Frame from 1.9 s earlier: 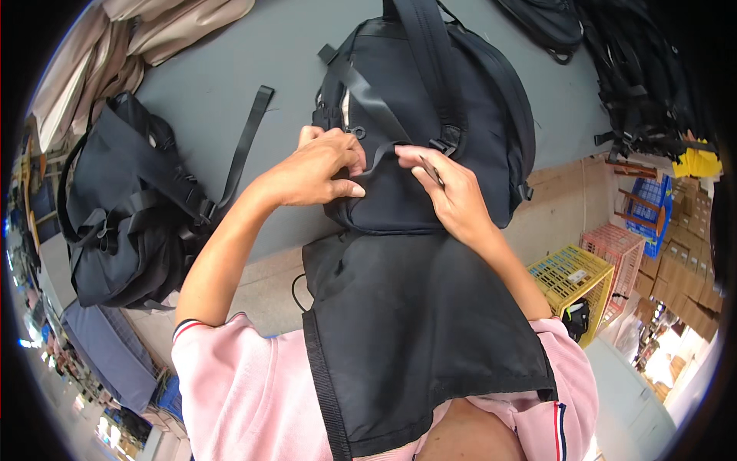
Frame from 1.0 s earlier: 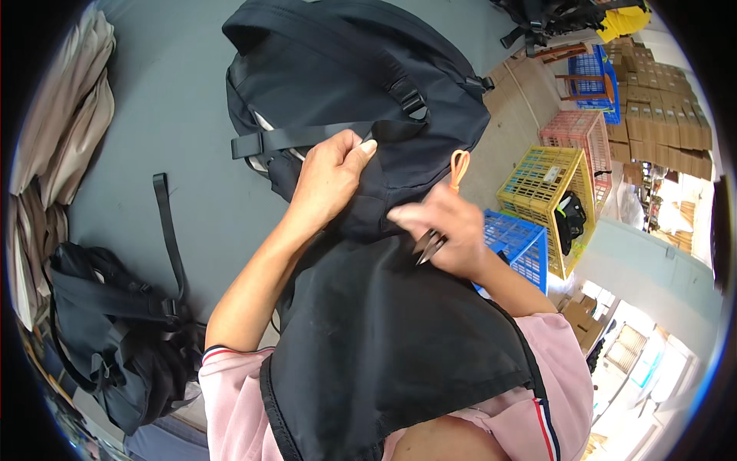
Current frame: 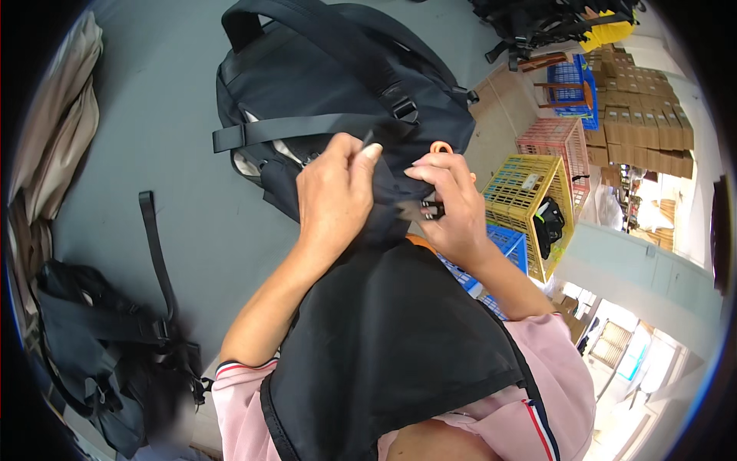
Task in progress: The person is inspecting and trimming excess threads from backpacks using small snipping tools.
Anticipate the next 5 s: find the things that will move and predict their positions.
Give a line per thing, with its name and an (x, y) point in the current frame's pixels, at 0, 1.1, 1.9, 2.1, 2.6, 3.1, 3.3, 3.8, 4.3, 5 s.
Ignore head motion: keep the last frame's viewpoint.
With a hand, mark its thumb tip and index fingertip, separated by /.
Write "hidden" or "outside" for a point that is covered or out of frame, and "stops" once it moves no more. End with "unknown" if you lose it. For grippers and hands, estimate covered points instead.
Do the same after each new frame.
black backpack: (346, 115) (346, 110) (340, 117) (342, 117) (341, 117) (341, 114) (342, 115) (342, 113) (350, 109) (300, 149)
thread snips with orange loop: (424, 210) (422, 179) (399, 181) (397, 177) (395, 179) (398, 175) (396, 180) (396, 169) (406, 220) (455, 176)
left hand: (372, 146)/(356, 161) (368, 190)/(362, 168) (372, 197)/(363, 173) (369, 197)/(361, 174) (369, 196)/(361, 173) (371, 196)/(362, 172) (370, 197)/(362, 174) (369, 196)/(362, 174) (346, 214)/(351, 187) (225, 287)/(221, 276)
right hand: (417, 201)/(417, 183) (412, 192)/(413, 161) (422, 184)/(419, 176) (418, 178)/(415, 168) (417, 184)/(409, 171) (417, 179)/(416, 166) (416, 186)/(408, 171) (409, 181)/(400, 167) (399, 212)/(395, 192) (449, 164)/(435, 159)

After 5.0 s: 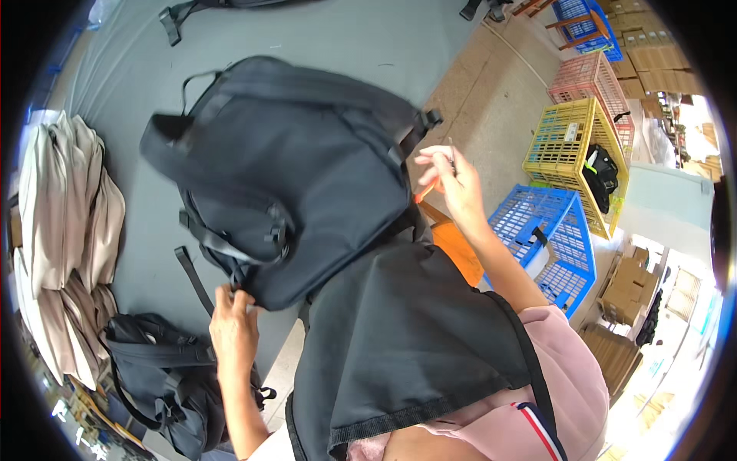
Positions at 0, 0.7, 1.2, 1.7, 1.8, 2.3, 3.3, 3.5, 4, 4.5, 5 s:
black backpack: (294, 179) (299, 173) (291, 181) (284, 197) (284, 199) (280, 199) stops
thread snips with orange loop: (449, 164) (410, 205) (418, 183) (413, 178) (407, 174) (413, 175) (413, 158) (409, 162) (407, 162) (400, 181) (403, 184)
left hand: (255, 310)/(247, 302) (385, 179)/(391, 164) (376, 147)/(366, 154) (349, 154)/(345, 163) (351, 155)/(347, 165) (354, 154)/(344, 165) (355, 154)/(344, 164) (353, 153)/(343, 163) (353, 151)/(344, 162) (352, 148)/(336, 159) (354, 148)/(347, 154)
right hand: (436, 153)/(424, 151) (380, 215)/(399, 197) (384, 210)/(383, 177) (414, 189)/(409, 162) (411, 184)/(405, 163) (423, 182)/(413, 164) (413, 172)/(404, 159) (408, 175)/(397, 159) (409, 174)/(398, 159) (411, 190)/(401, 168) (404, 193)/(401, 170)

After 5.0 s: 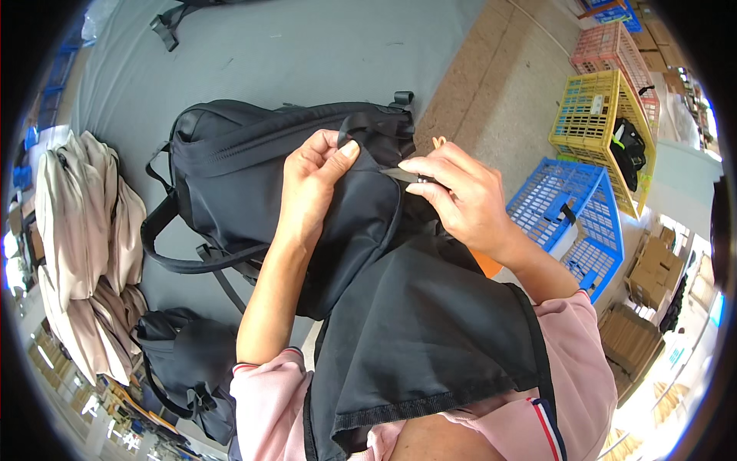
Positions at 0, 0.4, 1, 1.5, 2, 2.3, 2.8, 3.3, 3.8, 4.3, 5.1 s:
black backpack: (283, 201) (250, 217) (239, 232) (232, 240) (216, 269) (221, 258) (224, 255) (218, 266) (221, 261) stops
thread snips with orange loop: (415, 177) (375, 248) (333, 246) (360, 197) (343, 231) (349, 222) (345, 224) (364, 213) (308, 194) (336, 168) (335, 206)
left hand: (359, 142)/(353, 148) (263, 209)/(277, 199) (251, 237)/(265, 227) (265, 258)/(242, 232) (306, 265)/(288, 260) (323, 247)/(305, 235) (324, 245)/(308, 237) (297, 269)/(281, 245) (324, 265)/(347, 229) (323, 242)/(312, 237) (322, 241)/(311, 220)
right hand: (417, 186)/(410, 163) (348, 258)/(341, 227) (319, 251)/(310, 246) (337, 221)/(341, 215) (325, 237)/(326, 227) (345, 230)/(346, 209) (342, 229)/(344, 211) (328, 221)/(324, 194) (281, 220)/(264, 164) (313, 185)/(309, 177) (342, 207)/(332, 194)

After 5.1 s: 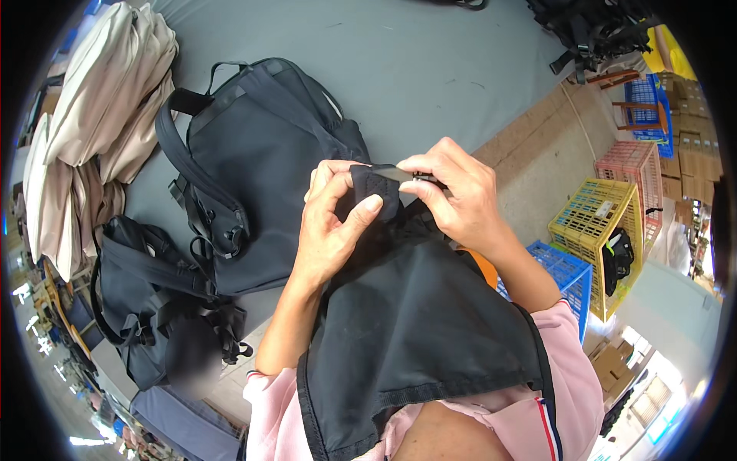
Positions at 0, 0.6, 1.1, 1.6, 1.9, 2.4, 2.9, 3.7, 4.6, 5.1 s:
black backpack: (265, 173) (274, 170) (270, 163) (259, 160) (260, 164) (258, 163) (258, 165) (259, 161) (245, 157) (260, 164)
thread snips with orange loop: (410, 176) (391, 199) (447, 169) (443, 160) (422, 162) (433, 161) (429, 140) (394, 146) (291, 106) (286, 146)
left hand: (383, 202)/(375, 182) (300, 108)/(274, 109) (312, 137)/(334, 98) (395, 159)/(391, 164) (394, 164)/(387, 164) (392, 160)/(388, 167) (379, 155)/(380, 145) (359, 144)/(377, 150) (307, 223)/(327, 197) (220, 168)/(221, 161)
right hand: (412, 181)/(416, 165) (373, 220)/(380, 204) (417, 183)/(418, 174) (432, 169)/(445, 148) (423, 167)/(429, 152) (427, 165)/(433, 152) (399, 153)/(398, 138) (399, 151)/(405, 139) (271, 124)/(291, 103) (275, 166)/(289, 136)

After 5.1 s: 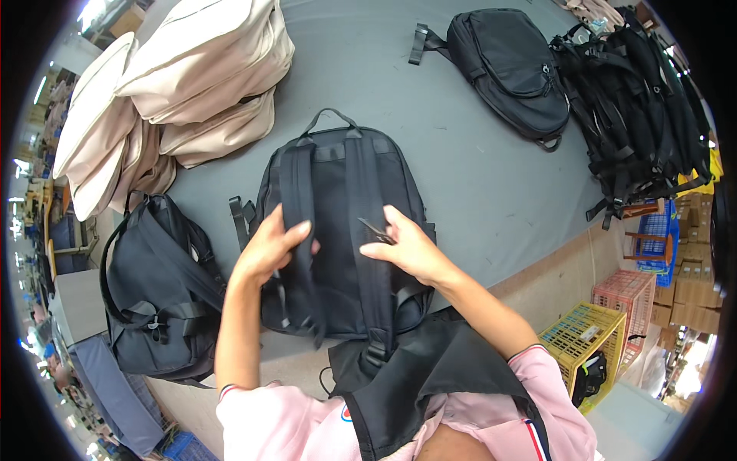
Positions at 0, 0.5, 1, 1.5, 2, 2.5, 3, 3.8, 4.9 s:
black backpack: (340, 230) (331, 242) (381, 118) (564, 143) stops
black backpack: (159, 288) (159, 288) (159, 288) (159, 288) (159, 288) (172, 286) (169, 295) (403, 239) (400, 217)
thread snips with orange loop: (378, 233) (420, 228) (546, 219) (534, 221) (525, 222) (518, 223) (442, 239) hidden (391, 113)
left hand: (312, 224)/(307, 213) (282, 216)/(245, 188) (309, 170)/(281, 125) (535, 116)/(492, 102) (166, 231)/(140, 214) (136, 310)/(123, 338) (136, 340)/(125, 337) (351, 358)/(350, 361) (378, 108)/(380, 114)
right hand: (365, 247)/(382, 223) (409, 241)/(428, 215) (536, 204)/(548, 172) (636, 172)/(643, 156) (592, 215)/(592, 205) (531, 220)/(519, 210) (436, 227)/(423, 225) (414, 143)/(418, 132) (387, 120)/(393, 118)

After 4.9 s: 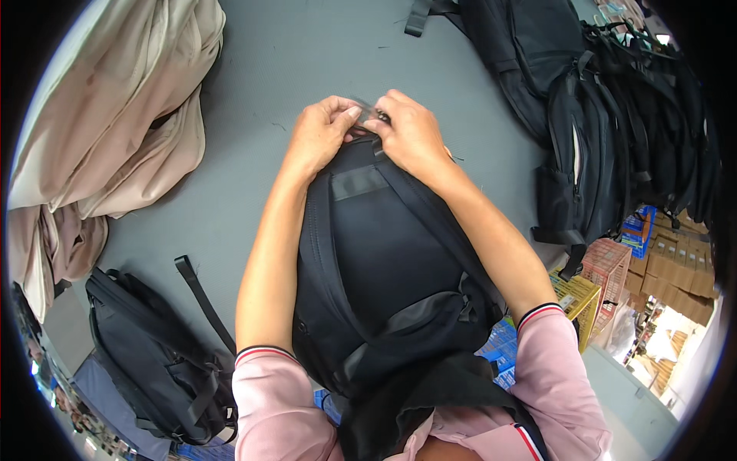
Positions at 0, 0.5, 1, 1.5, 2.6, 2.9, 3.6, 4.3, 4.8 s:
black backpack: (391, 265) (393, 259) (394, 258) (386, 259) (387, 256) (387, 256) (380, 254) stops
thread snips with orange loop: (375, 114) (415, 136) (413, 130) (398, 126) (396, 124) (391, 124) (373, 109) (370, 102) (351, 127)
left hand: (356, 108)/(358, 113) (356, 111)/(361, 110) (357, 110)/(363, 107) (355, 120)/(360, 118) (359, 105)/(365, 113) (339, 99)/(356, 104) (324, 142)/(328, 121) (323, 143)/(328, 121) (321, 148)/(326, 118)
right hand: (370, 125)/(378, 120) (406, 142)/(415, 128) (398, 138)/(404, 135) (383, 138)/(383, 131) (407, 130)/(398, 116) (401, 127)/(393, 117) (370, 114)/(373, 100) (375, 106)/(373, 96) (361, 133)/(357, 117)

